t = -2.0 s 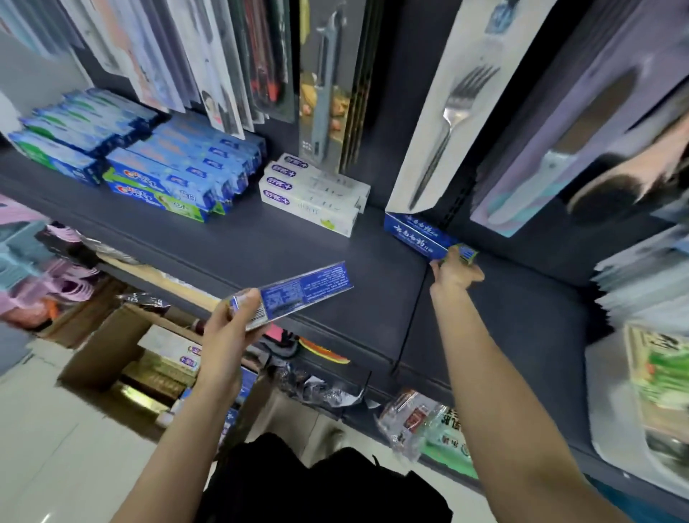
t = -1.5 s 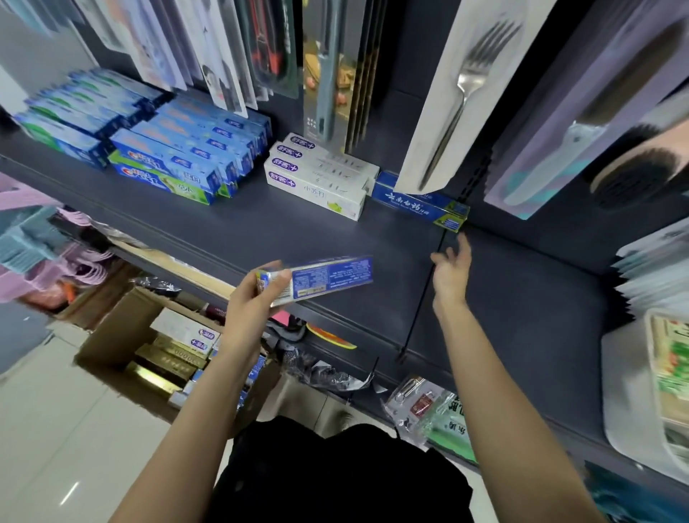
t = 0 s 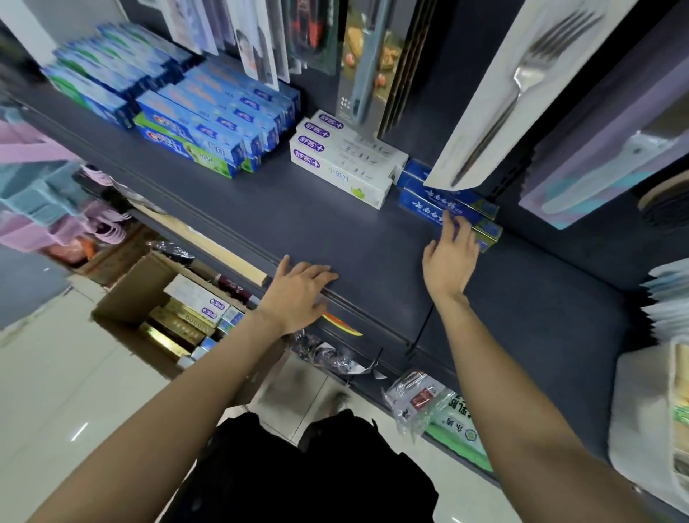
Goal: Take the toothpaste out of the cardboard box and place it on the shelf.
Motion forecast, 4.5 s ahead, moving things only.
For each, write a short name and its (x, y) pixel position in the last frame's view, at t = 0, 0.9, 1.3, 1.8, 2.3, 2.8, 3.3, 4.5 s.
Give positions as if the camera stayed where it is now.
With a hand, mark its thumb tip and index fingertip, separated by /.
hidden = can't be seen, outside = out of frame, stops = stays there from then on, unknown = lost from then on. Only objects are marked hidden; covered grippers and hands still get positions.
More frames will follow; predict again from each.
blue toothpaste box with green end: (259, 328) (259, 328) (253, 330) (240, 348) (243, 345) (242, 344) (237, 345) (458, 247)
blue toothpaste box with green end: (247, 340) (247, 340) (247, 340) (247, 340) (247, 340) (254, 346) (191, 325) (247, 238)
left hand: (327, 297)/(337, 271) (167, 333)/(172, 316) (216, 329)/(215, 312) (230, 335)/(240, 315) (226, 348)/(238, 335) (229, 333)/(239, 318) (164, 323)/(169, 324) (238, 251)/(261, 255)
right hand: (437, 249)/(446, 218) (233, 346)/(241, 329) (245, 349)/(253, 322) (233, 333)/(231, 342) (226, 333)/(246, 332) (230, 336)/(244, 331) (235, 336)/(228, 328) (492, 277)/(521, 266)

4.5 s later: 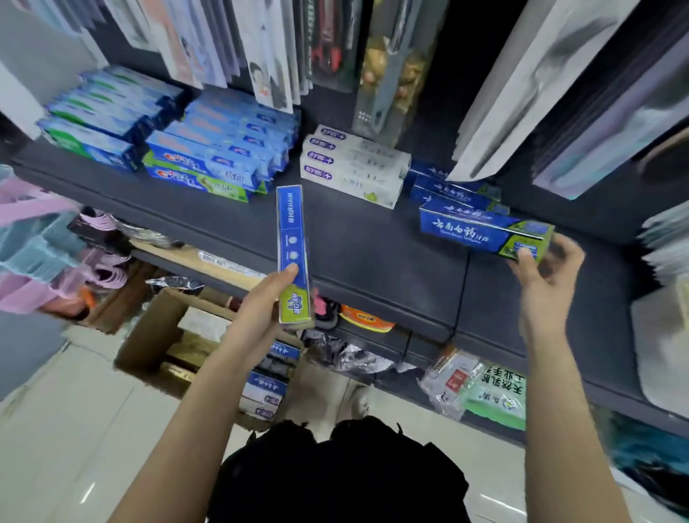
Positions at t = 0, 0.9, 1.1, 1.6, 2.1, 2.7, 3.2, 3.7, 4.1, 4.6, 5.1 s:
blue toothpaste box with green end: (484, 231) (451, 210) stops
blue toothpaste box with green end: (292, 256) (401, 245) (439, 243) (440, 223) hidden hidden hidden hidden (447, 224) stops
blue toothpaste box with green end: (282, 349) (282, 349) (282, 349) (282, 349) (282, 349) (282, 349) (268, 351) (256, 347) (236, 355) (419, 309) (450, 241)
blue toothpaste box with light blue end: (267, 382) (267, 382) (267, 382) (267, 382) (267, 382) (267, 382) (253, 377) (191, 335) (92, 331) (220, 291) (347, 267)
left hand: (296, 268)/(309, 270) (418, 260)/(419, 256) (403, 274)/(383, 254) (359, 297)/(343, 276) (183, 396)/(181, 379) (241, 373)/(236, 348) (250, 382)/(253, 359) (191, 341)/(186, 337) (120, 355)/(136, 332) (242, 325)/(247, 291) (355, 294)/(332, 268)
right hand: (522, 252)/(548, 238) (415, 272)/(409, 255) (460, 270)/(463, 237) (468, 248)/(470, 226) (277, 366)/(273, 356) (262, 361)/(256, 339) (263, 363)/(253, 339) (249, 352)/(248, 319) (224, 341)/(241, 325) (433, 282)/(417, 297) (467, 225)/(460, 235)

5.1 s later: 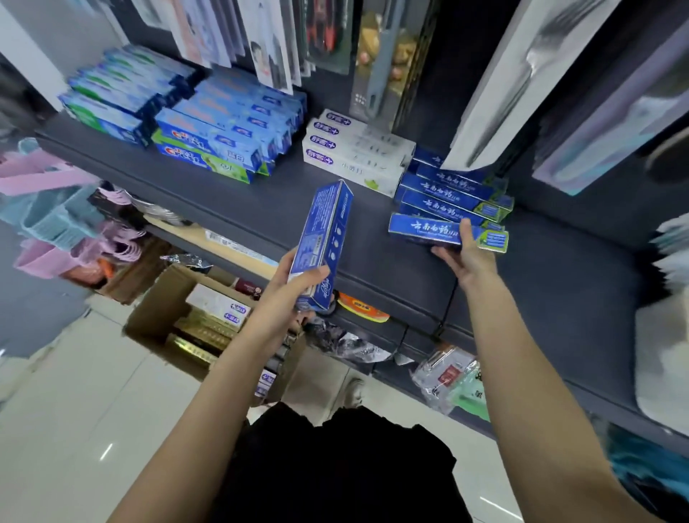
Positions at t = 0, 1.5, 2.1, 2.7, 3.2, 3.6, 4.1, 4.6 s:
blue toothpaste box with light blue end: (321, 245) (434, 255) (441, 252) (434, 248) (443, 254) stops
white and purple toothpaste box: (214, 311) (214, 311) (214, 311) (214, 311) (214, 311) (214, 311) (214, 311) (219, 324)
left hand: (333, 274)/(317, 249) (394, 304)/(405, 251) (436, 313)/(432, 285) (359, 292)/(356, 263) (196, 342)/(197, 330) (147, 346)/(149, 333) (202, 314)/(204, 289) (204, 314)/(213, 303)
right hand: (463, 216)/(456, 227) (430, 244)/(425, 240) (437, 254)/(442, 234) (436, 268)/(441, 240) (284, 339)/(277, 333) (228, 345)/(228, 330) (220, 323)/(220, 301) (219, 312)/(222, 297)

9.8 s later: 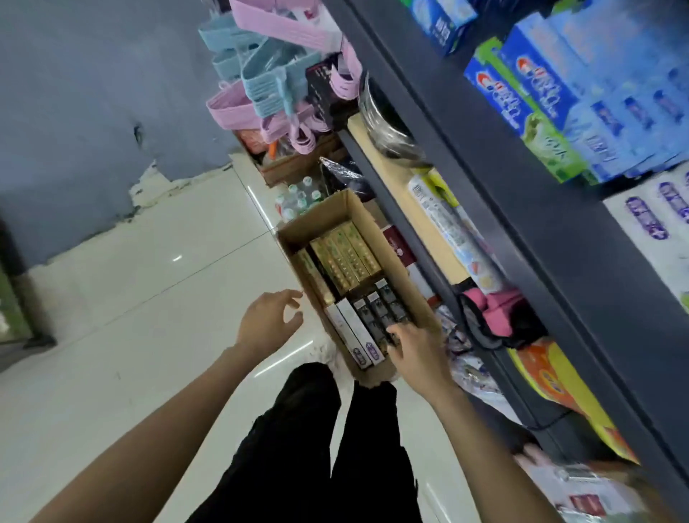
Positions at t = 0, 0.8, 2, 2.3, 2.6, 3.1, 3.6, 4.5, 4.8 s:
white and purple toothpaste box: (360, 331) (357, 330) (402, 309) (400, 338) (425, 343) (506, 336) outside (685, 290) (685, 290)
white and purple toothpaste box: (348, 336) (339, 323) (363, 288) (336, 251) (365, 253) (443, 293) (514, 247) (635, 276) outside
left hand: (300, 309)/(302, 292) (331, 298)/(338, 279) (347, 284)/(343, 270) (326, 268)/(331, 267) (343, 281)/(357, 295) (432, 326)/(443, 300) (544, 284)/(516, 256) (647, 266)/(687, 342) (665, 328)/(625, 353)
right hand: (389, 343)/(386, 328) (337, 324)/(348, 287) (387, 305)/(413, 272) (421, 306)/(428, 291) (436, 314)/(430, 303) (565, 298)/(558, 301) outside outside outside

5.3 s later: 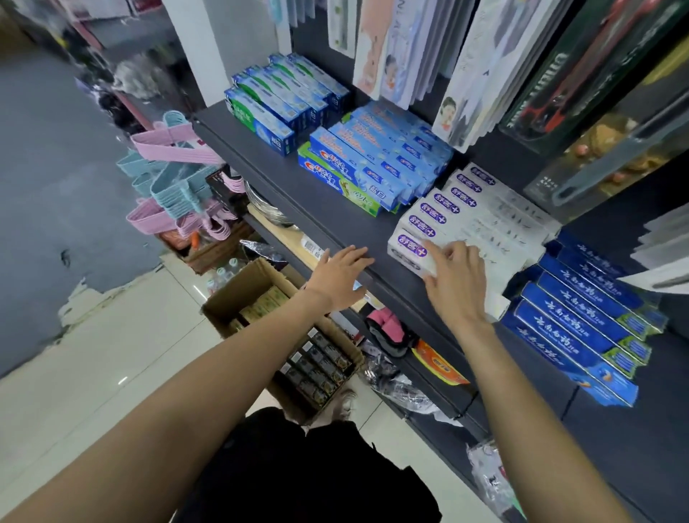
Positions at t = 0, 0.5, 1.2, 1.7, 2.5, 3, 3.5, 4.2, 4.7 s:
gold toothpaste box: (264, 351) (264, 351) (264, 351) (264, 351) (291, 338) (307, 279) (400, 315) (458, 335) (487, 353)
gold toothpaste box: (273, 333) (273, 333) (273, 333) (270, 330) (275, 314) (355, 340) (589, 422) outside outside
left hand: (364, 285)/(373, 255) (212, 291)/(223, 288) (215, 315)/(212, 301) (216, 313)/(212, 300) (236, 303)/(245, 281) (269, 267)/(281, 247) (477, 358)/(449, 326) (602, 423)/(568, 376) (638, 466)/(633, 392)
right hand: (430, 278)/(429, 244) (303, 330)/(299, 321) (247, 344)/(257, 314) (250, 346)/(255, 313) (252, 274)/(277, 277) (355, 339)/(403, 320) (655, 455)/outside outside outside

